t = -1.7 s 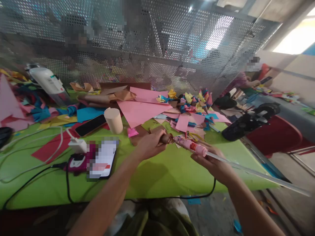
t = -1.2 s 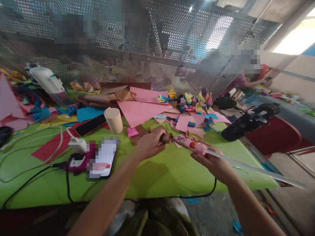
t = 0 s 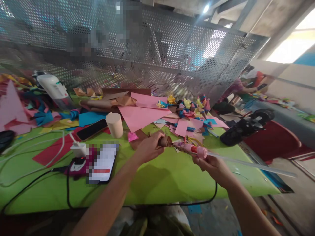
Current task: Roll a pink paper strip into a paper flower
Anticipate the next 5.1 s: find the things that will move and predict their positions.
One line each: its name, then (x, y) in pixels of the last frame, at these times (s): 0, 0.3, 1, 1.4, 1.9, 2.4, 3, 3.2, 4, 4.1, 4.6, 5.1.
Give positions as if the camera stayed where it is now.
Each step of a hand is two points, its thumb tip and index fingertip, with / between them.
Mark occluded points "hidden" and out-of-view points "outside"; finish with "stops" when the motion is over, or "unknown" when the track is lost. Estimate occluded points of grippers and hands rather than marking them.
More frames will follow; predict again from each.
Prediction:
pink hot glue gun: (194, 150) (219, 143) (223, 151) (222, 154) stops
rolled brown paper cone: (164, 142) (159, 139) (159, 132) (151, 127) (147, 128) (153, 132) (144, 130) (144, 131) (152, 134) (153, 135) (156, 137) (157, 139)
rolled pink paper flower: hidden hidden (161, 140) (161, 140) (158, 140) (167, 131) (162, 131) (162, 131) (171, 130) stops
left hand: (163, 148)/(163, 140) (164, 144)/(160, 137) (164, 138)/(163, 132) (158, 133)/(154, 128) (153, 132)/(152, 128) (163, 138)/(160, 134) (155, 132)/(152, 131) (154, 131)/(151, 131) (159, 139)/(158, 133) (158, 139)/(157, 133) (160, 143)/(159, 138) (162, 143)/(160, 137)
right hand: (191, 158)/(193, 162) (220, 147)/(210, 154) (218, 146)/(218, 154) (218, 146)/(222, 152) (162, 141)/(154, 138) (163, 137)/(163, 132) (162, 137)/(165, 132) (165, 134)/(159, 139) (168, 133)/(167, 128) (169, 132)/(169, 126) (170, 134)/(170, 126) (168, 136)/(169, 128)

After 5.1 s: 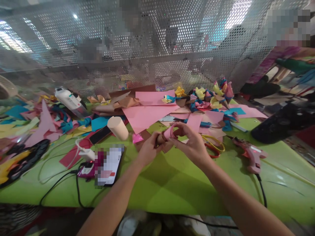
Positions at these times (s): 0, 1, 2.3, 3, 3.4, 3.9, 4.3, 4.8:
rolled pink paper flower: (169, 133) (180, 126) (172, 133) (171, 134) (171, 134) (171, 134) (169, 134) (166, 134)
left hand: (166, 144)/(164, 138) (164, 140)/(166, 137) (168, 144)/(165, 134) (169, 147)/(167, 135) (170, 146)/(168, 135) (168, 147)/(169, 137) (169, 142)/(169, 133) (167, 141)/(169, 133)
right hand: (169, 138)/(170, 128) (178, 129)/(183, 122) (171, 135)/(175, 129) (169, 135)/(173, 131) (168, 136)/(171, 132) (169, 136)/(171, 130) (167, 138)/(169, 128) (167, 141)/(165, 126)

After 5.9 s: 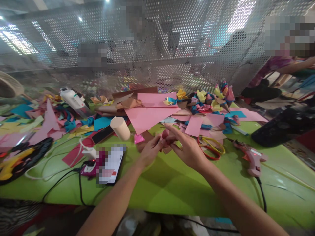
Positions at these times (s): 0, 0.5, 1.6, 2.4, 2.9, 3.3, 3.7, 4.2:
rolled pink paper flower: (165, 136) (165, 136) (168, 142) (168, 144) (163, 139) stops
left hand: (165, 139)/(168, 140) (165, 139)/(167, 142) (170, 144)/(169, 145) (170, 148)/(172, 143) (165, 141)/(167, 138) stops
right hand: (172, 144)/(163, 127) (169, 143)/(166, 145) (174, 140)/(170, 141) (170, 140)/(170, 142) (170, 142)/(171, 144) (169, 144)/(167, 149) stops

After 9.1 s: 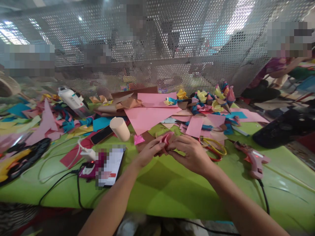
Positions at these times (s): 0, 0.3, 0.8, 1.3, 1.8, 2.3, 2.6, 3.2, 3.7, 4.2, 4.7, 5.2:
left hand: (167, 143)/(169, 143) (166, 144)/(168, 145) (166, 142)/(168, 144) (165, 141)/(163, 146) (169, 144)/(173, 142) (168, 143)/(172, 145) (168, 143)/(169, 148) (165, 141)/(161, 147) (163, 140)/(161, 147) (166, 142)/(165, 147) (167, 143)/(165, 150) (167, 142)/(163, 150)

